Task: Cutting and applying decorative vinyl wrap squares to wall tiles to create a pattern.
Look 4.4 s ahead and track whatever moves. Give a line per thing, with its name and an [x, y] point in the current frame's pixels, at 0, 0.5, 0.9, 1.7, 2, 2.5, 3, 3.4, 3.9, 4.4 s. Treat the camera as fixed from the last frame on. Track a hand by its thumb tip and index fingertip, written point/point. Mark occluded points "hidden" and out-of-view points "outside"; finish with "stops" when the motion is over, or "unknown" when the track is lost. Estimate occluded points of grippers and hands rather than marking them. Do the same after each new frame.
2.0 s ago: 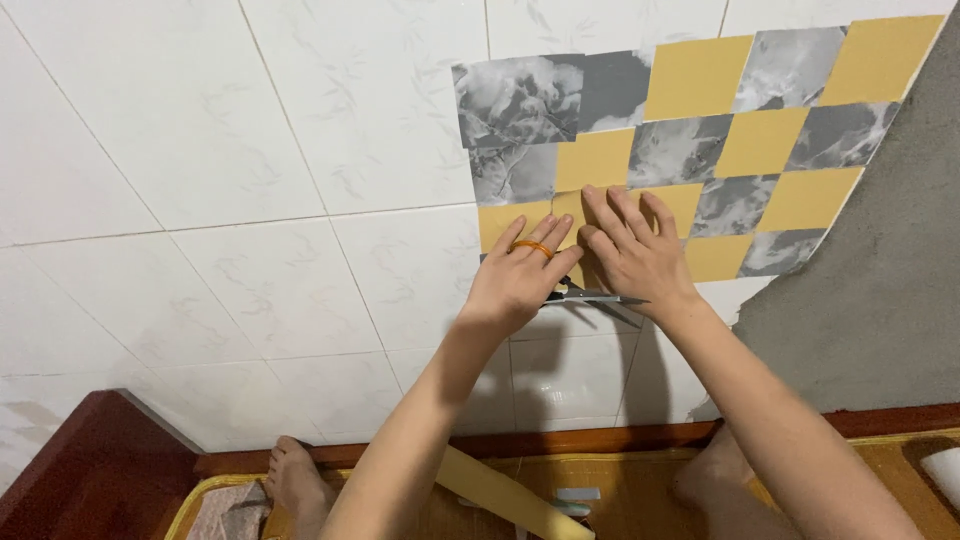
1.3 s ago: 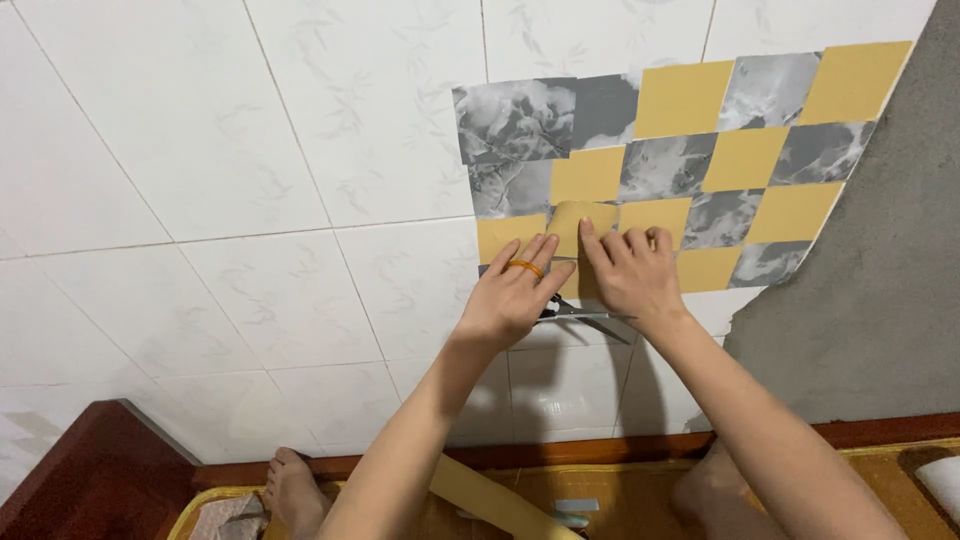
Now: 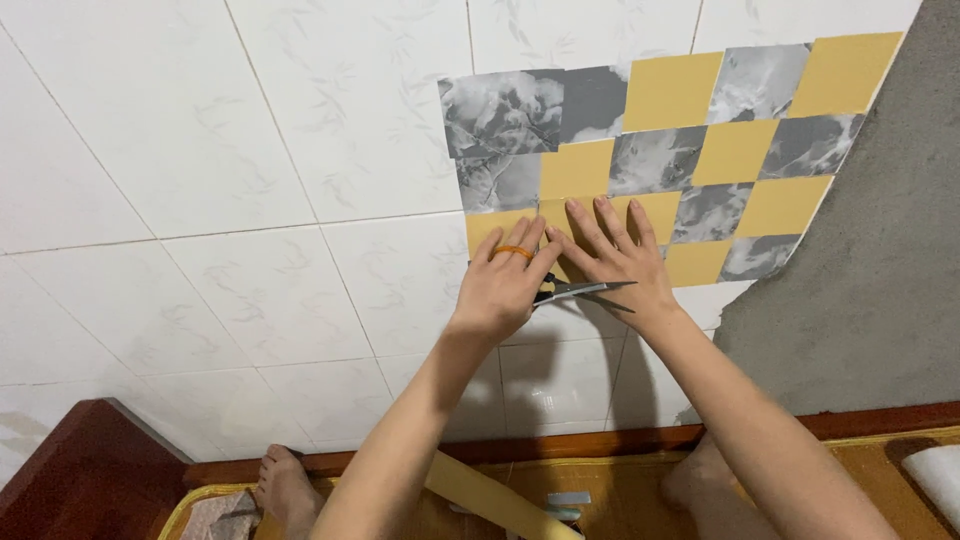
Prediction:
yellow vinyl square: [567, 222] [574, 228] [576, 225] [572, 229] [562, 247] [548, 266] [536, 274] [552, 269] [597, 311] [603, 326]
left hand: [535, 277]/[554, 242] [434, 468]/[427, 450] [319, 509]/[282, 466] [320, 510]/[281, 468] [324, 496]/[282, 465] [526, 279]/[499, 268] [518, 274]/[515, 259] [533, 288]/[532, 273] [567, 162]/[560, 147] [554, 145]/[554, 117]
right hand: [565, 258]/[552, 227] [576, 249]/[566, 213] [588, 236]/[553, 212] [593, 236]/[550, 212] [585, 265]/[561, 244] [543, 296]/[533, 279] [553, 278]/[547, 261] [573, 252]/[564, 237] [598, 280]/[583, 283] [597, 293]/[588, 296]

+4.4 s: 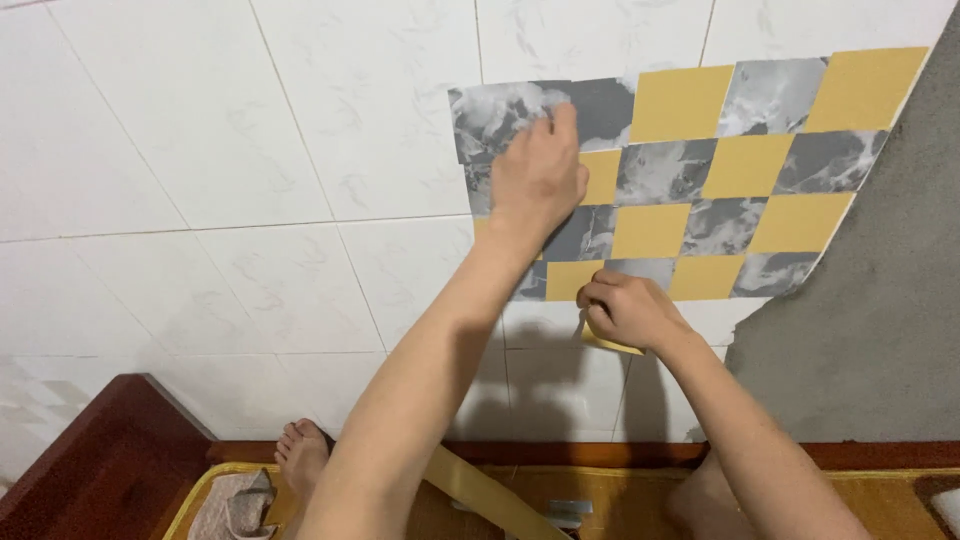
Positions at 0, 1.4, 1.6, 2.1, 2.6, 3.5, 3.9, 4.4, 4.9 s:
yellow vinyl square: [603, 339] [606, 328] stops
left hand: [557, 157]/[556, 129] [564, 164]/[576, 168] [572, 165]/[582, 168] [580, 171]/[587, 168] [553, 166]/[571, 171] [562, 110]/[572, 84] [548, 101]/[570, 89] [542, 93]/[563, 84] [565, 101]/[572, 80]
right hand: [599, 305]/[590, 308] [600, 290]/[597, 274] [601, 265]/[600, 215] [600, 271]/[598, 209] stops

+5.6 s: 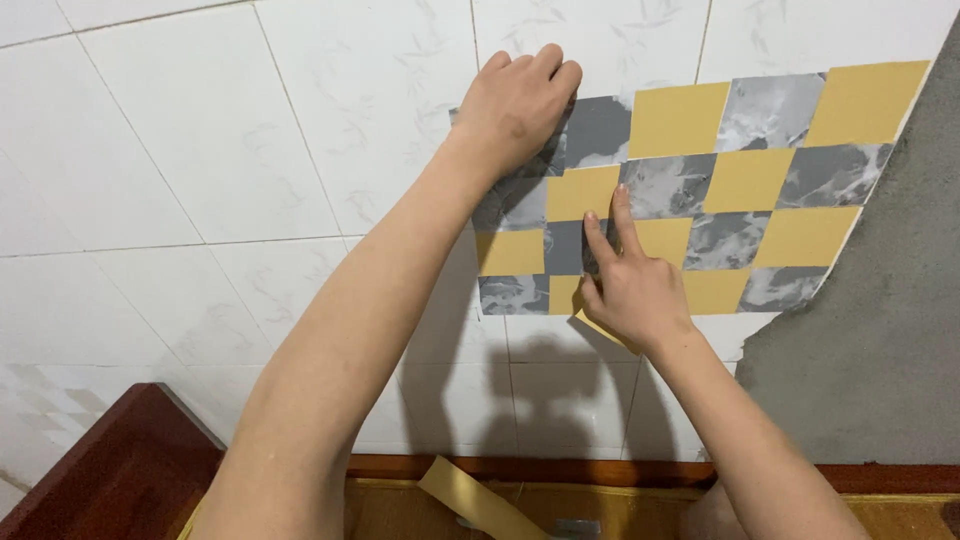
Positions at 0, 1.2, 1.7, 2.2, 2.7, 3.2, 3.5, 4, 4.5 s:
yellow vinyl square: [597, 326] [596, 331] [597, 329] [601, 330] [606, 250] [616, 250] stops
left hand: [564, 87]/[557, 80] [555, 97]/[554, 90] [563, 96]/[560, 84] [567, 100]/[572, 87] [555, 98]/[566, 94] [547, 102]/[551, 92] [553, 113]/[560, 108] [554, 115]/[552, 109] [567, 137]/[567, 134]
right hand: [591, 279]/[595, 214] [592, 282]/[595, 217] [593, 281]/[598, 217] [596, 277]/[601, 214] [584, 180]/[596, 111] [572, 171]/[591, 107] [574, 168]/[595, 104] [569, 176]/[593, 109] [578, 175]/[596, 109]

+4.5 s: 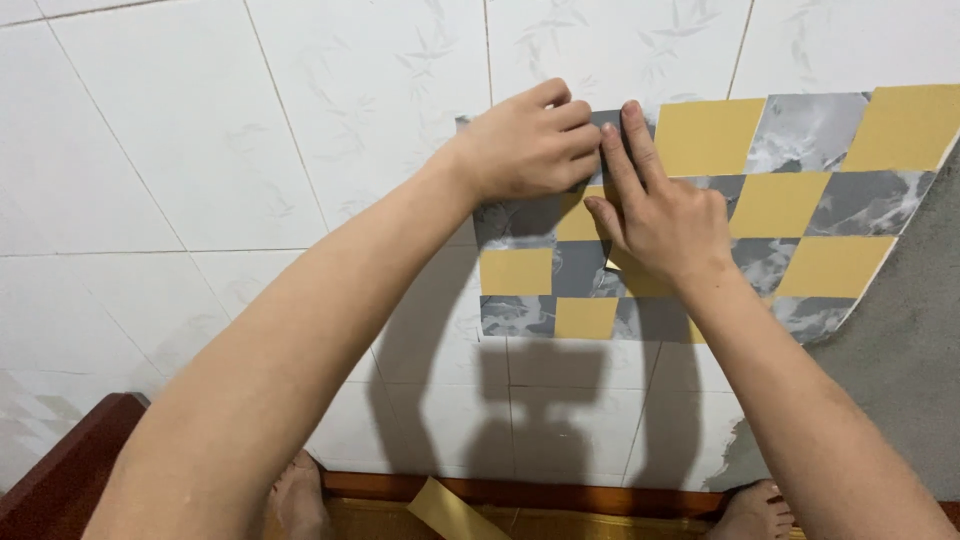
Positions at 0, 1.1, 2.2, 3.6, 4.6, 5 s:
yellow vinyl square: [626, 272] [605, 265] [608, 267] [601, 280] [497, 366] [511, 344]
gray marble vinyl square: [518, 195] [512, 181] [525, 174] [447, 171] [430, 252] [459, 244]
left hand: [581, 147]/[581, 143] [591, 152]/[591, 144] [558, 158]/[559, 155] [407, 167]/[392, 194] [442, 269]/[408, 218] [477, 279]/[435, 215]
right hand: [590, 186]/[613, 118] [595, 189]/[611, 142] [597, 195]/[615, 142] [573, 217]/[591, 166] [458, 311]/[459, 297] [486, 271]/[483, 286]

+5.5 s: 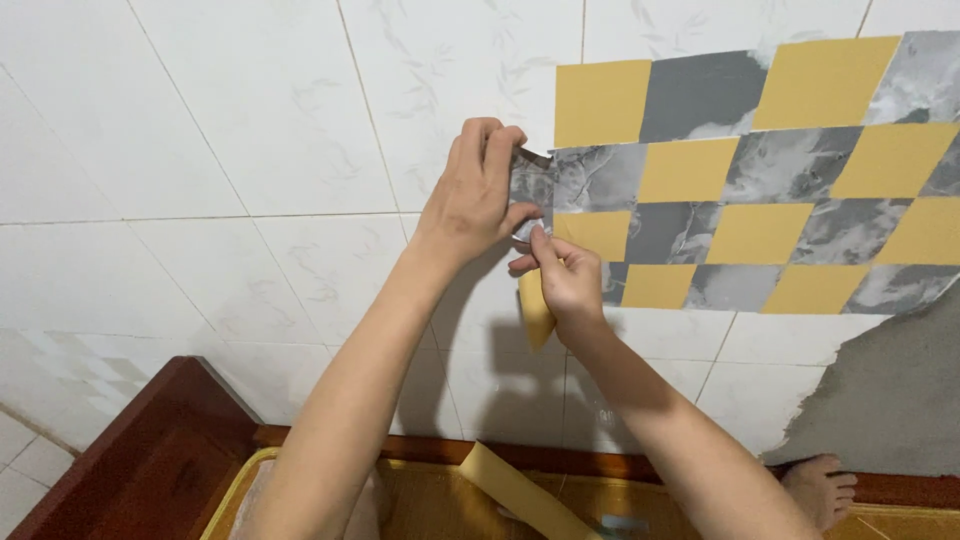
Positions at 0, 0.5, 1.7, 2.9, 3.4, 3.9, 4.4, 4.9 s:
yellow vinyl square: [535, 307] [525, 282] [562, 276] [562, 271] [549, 269] stops
gray marble vinyl square: [530, 186] [521, 164] [526, 179] [527, 167] [531, 167] [534, 162] [535, 160] [530, 155]
left hand: [535, 216]/[519, 137] [533, 177]/[512, 104] [528, 163]/[523, 126] [539, 200]/[526, 118] [538, 183]/[532, 113] [535, 181]/[533, 109] [533, 183]/[527, 106] [523, 110]/[512, 107]
right hand: [537, 228]/[512, 258] [535, 208]/[516, 224] [549, 212]/[557, 203] [560, 207]/[576, 203] [554, 202]/[570, 211] [554, 202]/[569, 213] [551, 203]/[567, 213] [554, 211]/[574, 220]

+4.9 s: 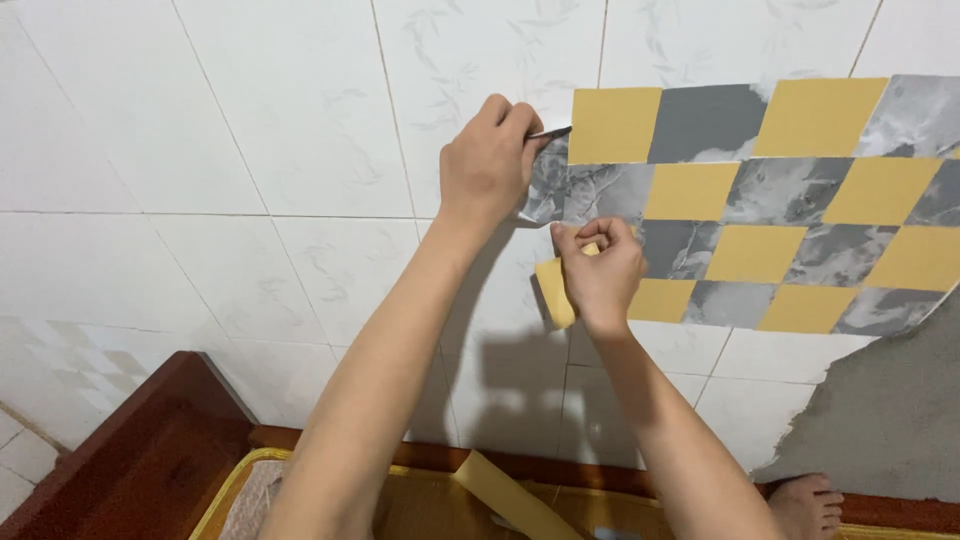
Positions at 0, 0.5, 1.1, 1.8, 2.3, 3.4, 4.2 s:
gray marble vinyl square: [543, 179] [540, 172] [530, 169] [529, 178] [535, 174] [524, 172] [535, 170]
left hand: [539, 138]/[530, 134] [540, 136]/[507, 104] [519, 206]/[507, 182] [516, 222]/[486, 217] [513, 223]/[488, 215] [498, 220]/[463, 212] [511, 280]/[505, 231]
right hand: [562, 233]/[581, 241] [541, 265]/[529, 225] [564, 270]/[535, 224] [575, 260]/[545, 216] [585, 254]/[546, 216] [546, 251]/[519, 215] [568, 252]/[541, 214]

